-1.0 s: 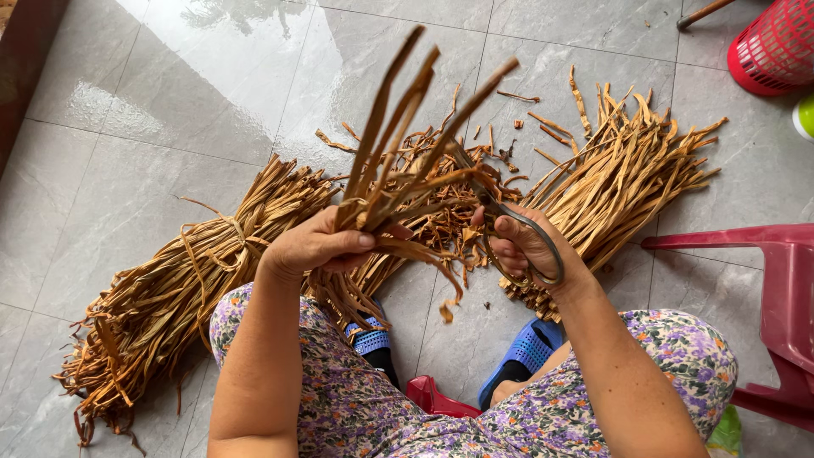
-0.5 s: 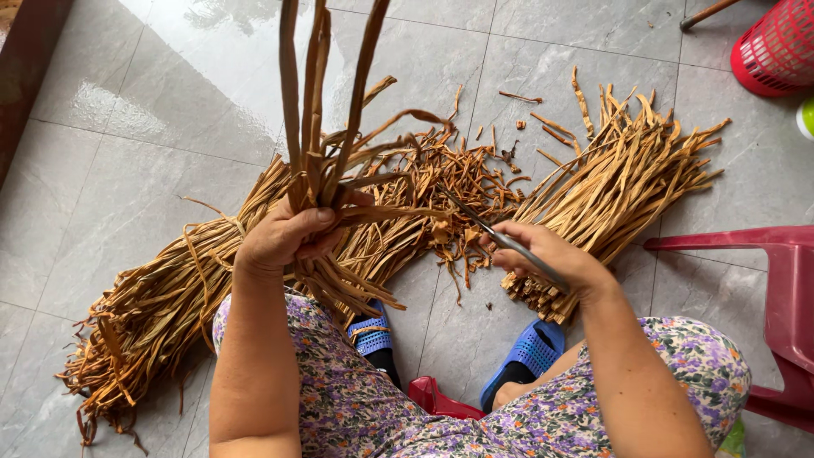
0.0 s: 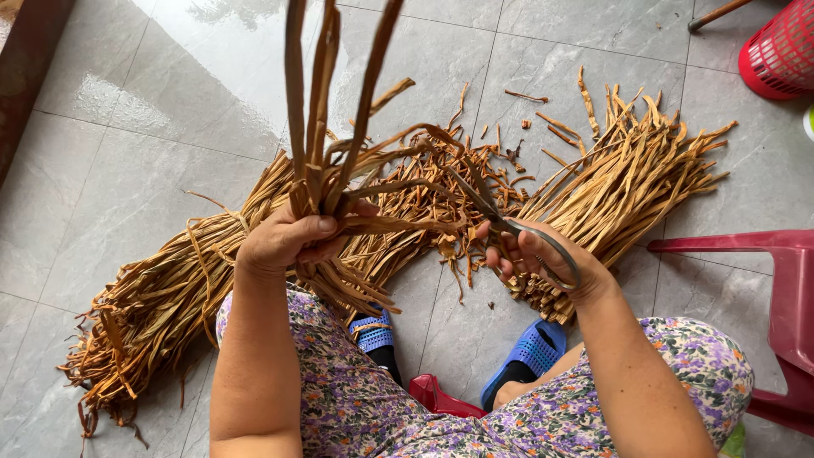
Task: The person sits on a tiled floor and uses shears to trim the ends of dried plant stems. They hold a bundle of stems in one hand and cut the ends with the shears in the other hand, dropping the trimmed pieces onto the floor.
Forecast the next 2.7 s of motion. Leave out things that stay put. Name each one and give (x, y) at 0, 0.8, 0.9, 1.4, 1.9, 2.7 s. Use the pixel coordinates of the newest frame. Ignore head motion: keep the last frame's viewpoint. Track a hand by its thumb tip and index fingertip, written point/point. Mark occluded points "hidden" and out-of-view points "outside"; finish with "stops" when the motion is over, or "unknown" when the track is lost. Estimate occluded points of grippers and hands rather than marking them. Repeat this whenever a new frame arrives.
handful of dried plant stems: (320, 191) (323, 196) (317, 196) (330, 194) (296, 164) (295, 167)
metal shears: (501, 224) (518, 200) (506, 216) (493, 204) (494, 230) (491, 221)
left hand: (332, 222)/(364, 208) (334, 229)/(360, 211) (328, 227)/(352, 209) (337, 229)/(367, 206) (309, 191)/(344, 169) (304, 190)/(340, 169)
right hand: (530, 233)/(481, 232) (535, 212)/(495, 214) (528, 227)/(489, 228) (514, 203)/(475, 214) (519, 250)/(479, 247) (504, 233)/(475, 242)

